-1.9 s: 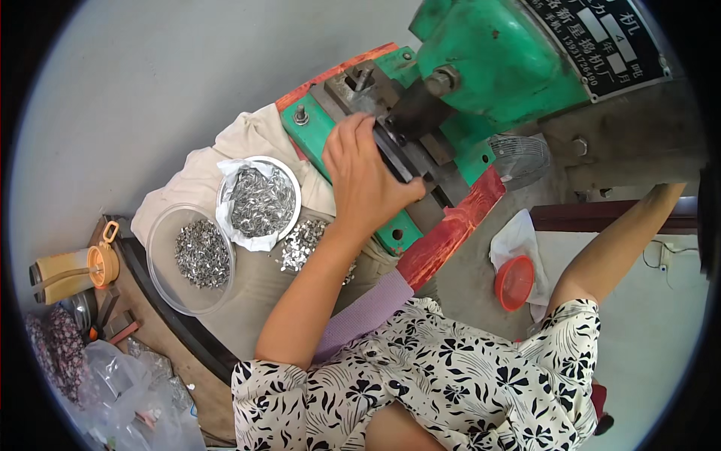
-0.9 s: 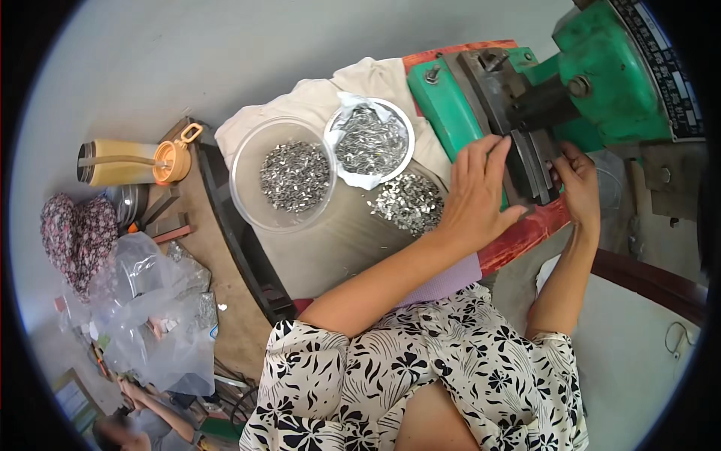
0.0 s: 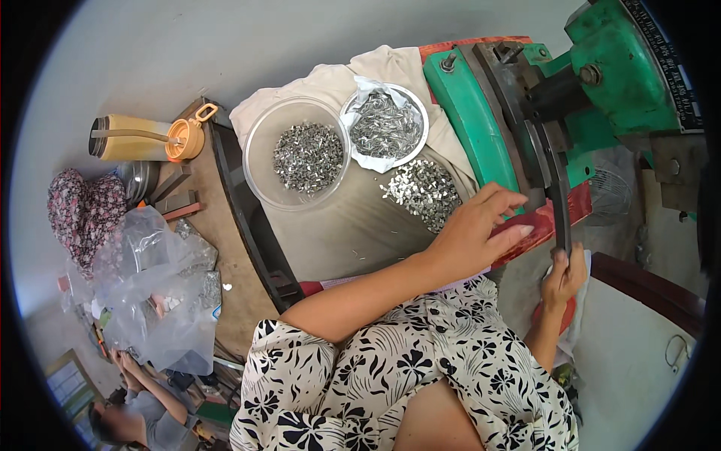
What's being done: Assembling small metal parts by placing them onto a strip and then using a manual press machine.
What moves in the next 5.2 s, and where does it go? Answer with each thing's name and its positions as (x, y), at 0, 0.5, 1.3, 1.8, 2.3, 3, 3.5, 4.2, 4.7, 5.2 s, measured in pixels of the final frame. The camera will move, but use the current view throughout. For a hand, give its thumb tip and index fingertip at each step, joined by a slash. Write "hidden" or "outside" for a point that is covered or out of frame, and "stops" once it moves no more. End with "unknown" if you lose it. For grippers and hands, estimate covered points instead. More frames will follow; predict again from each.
slotted metal jig strip: (555, 195) (444, 196) (339, 216) (403, 272) stops
flat dark metal cover bar: (561, 194) (449, 191) (451, 252) (464, 243) (446, 250) (429, 255) stops
left hand: (522, 234)/(519, 194) (400, 183)/(412, 181) (324, 227)/(339, 211) (382, 272)/(375, 267) (398, 228)/(407, 198) (355, 239)/(356, 227) (361, 235)/(361, 227) (356, 234)/(356, 226) (366, 228)/(363, 221) (355, 244)/(352, 237)
right hand: (559, 247)/(560, 248) (479, 207)/(478, 189) (474, 234)/(472, 231) (472, 248)/(491, 233) (460, 242)/(465, 233) (424, 235)/(419, 221) (411, 217)/(407, 208) (388, 234)/(388, 229) (397, 280)/(395, 273) (405, 230)/(404, 222)

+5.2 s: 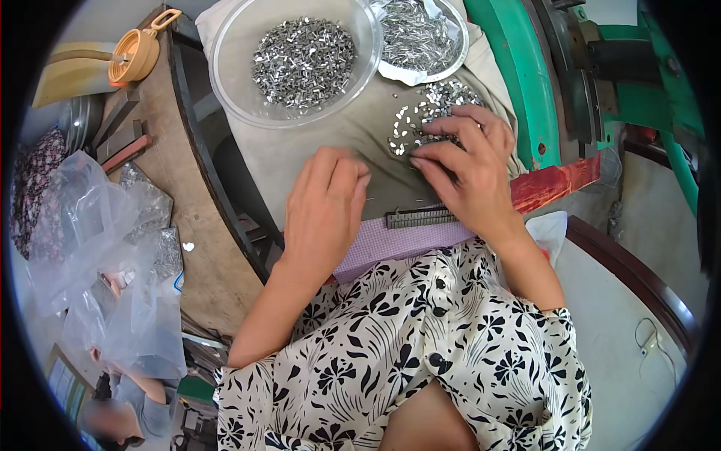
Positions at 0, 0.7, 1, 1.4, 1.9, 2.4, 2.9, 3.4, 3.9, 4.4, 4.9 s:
slotted metal jig strip: (426, 218) (405, 222) (401, 227) (400, 227) (407, 226) (415, 224) (420, 222) stops
left hand: (358, 180)/(355, 171) (391, 236)/(389, 219) (388, 240)/(386, 219) (392, 241)/(389, 224) (393, 239)/(394, 232) (393, 239)/(390, 225) (389, 240)/(388, 229) (399, 234)/(396, 224) (389, 241)/(387, 227) (384, 237)/(383, 224) (354, 204)/(352, 193)
right hand: (423, 165)/(423, 156) (417, 214)/(420, 206) (420, 227)/(415, 217) (406, 212)/(407, 205) (423, 220)/(423, 212) (414, 165)/(418, 156) (428, 169)/(429, 161) (426, 162)/(426, 154) (426, 165)/(430, 159) (422, 171)/(416, 162) (418, 169)/(422, 157)

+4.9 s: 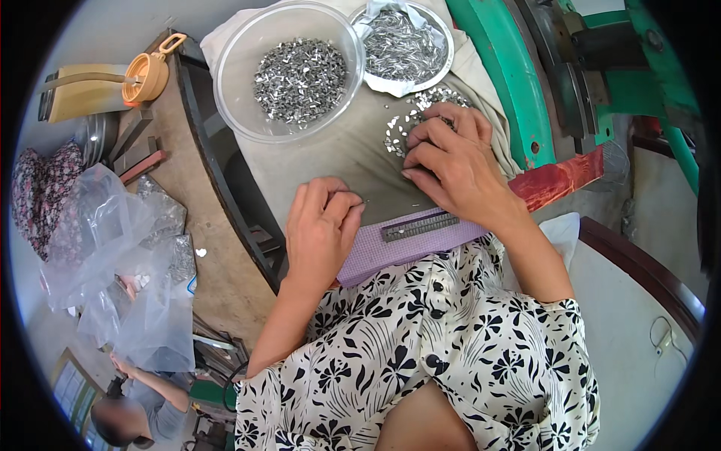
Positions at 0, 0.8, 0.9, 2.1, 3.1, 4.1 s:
left hand: (355, 210)/(353, 200) (357, 207)/(355, 199) (360, 203)/(358, 195) (399, 241)/(396, 231) (406, 241)/(404, 231) (389, 181)/(387, 177)
right hand: (414, 175)/(417, 163) (415, 180)/(416, 172) (415, 181)/(414, 173) (434, 189)/(431, 181) (434, 228)/(432, 219) (433, 225)/(432, 219)

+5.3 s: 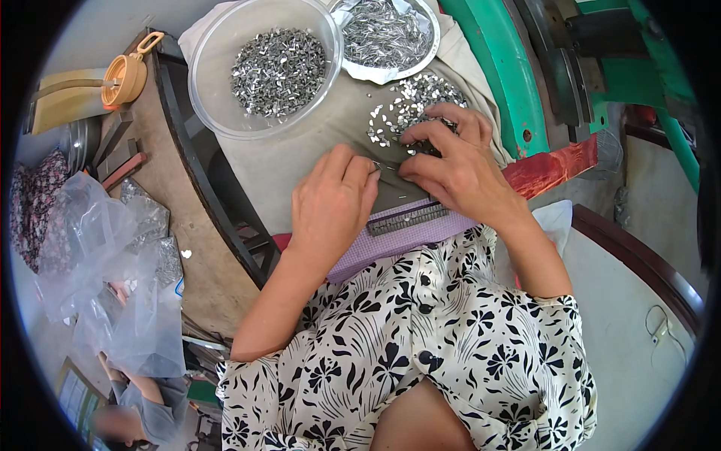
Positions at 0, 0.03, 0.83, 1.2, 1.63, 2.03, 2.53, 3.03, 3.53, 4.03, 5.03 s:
left hand: (372, 179)/(363, 173) (372, 179)/(364, 173) (384, 233)/(383, 225) (391, 234)/(390, 225) (393, 230)/(395, 222) (392, 232)/(395, 222) (367, 199)/(365, 189) (367, 194)/(364, 184) (359, 197)/(361, 187) (359, 199)/(358, 191) (398, 233)/(393, 221)
right hand: (416, 177)/(416, 172) (414, 178)/(414, 172) (422, 222)/(421, 218) (430, 164)/(431, 156) (418, 160)/(418, 152) (429, 222)/(430, 218) (417, 160)/(410, 155) (434, 198)/(437, 190) (427, 225)/(424, 217) (424, 225)/(425, 220) (430, 222)/(430, 215)

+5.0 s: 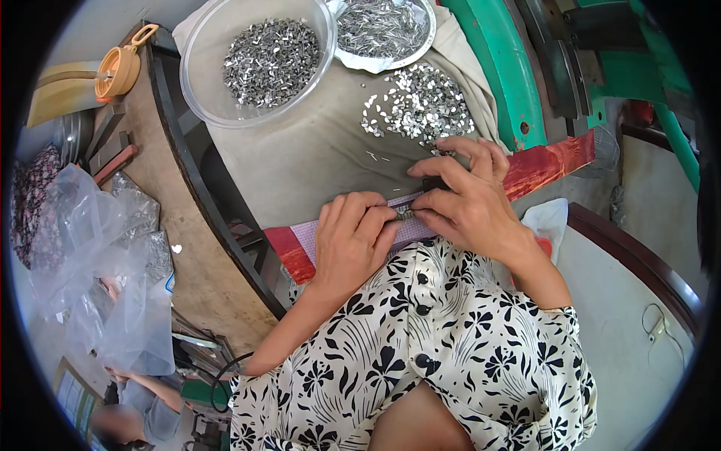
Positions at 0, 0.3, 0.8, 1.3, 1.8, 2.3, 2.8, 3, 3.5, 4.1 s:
right hand: (425, 216)/(425, 209) (417, 216)/(419, 213) (425, 153)/(425, 146) (415, 158)/(407, 149) (417, 198)/(420, 192) (428, 225)/(427, 215) (425, 180)/(426, 170) (395, 148)/(395, 136) (421, 205)/(418, 197) (403, 147)/(404, 135)

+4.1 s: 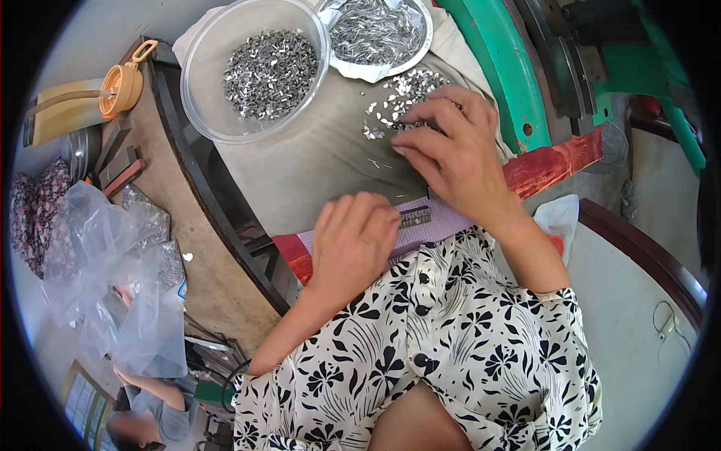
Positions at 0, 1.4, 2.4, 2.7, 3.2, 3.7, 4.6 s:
left hand: (389, 224)/(390, 215) (393, 232)/(393, 224) (400, 235)/(395, 216) (410, 231)/(407, 219) (405, 235)/(404, 215) (407, 232)/(404, 217) (403, 230)/(402, 221)
right hand: (406, 153)/(406, 142) (429, 201)/(429, 194) (431, 213)/(430, 204) (422, 147)/(416, 132) (412, 150)/(408, 136) (410, 168)/(408, 159) (428, 224)/(429, 216)

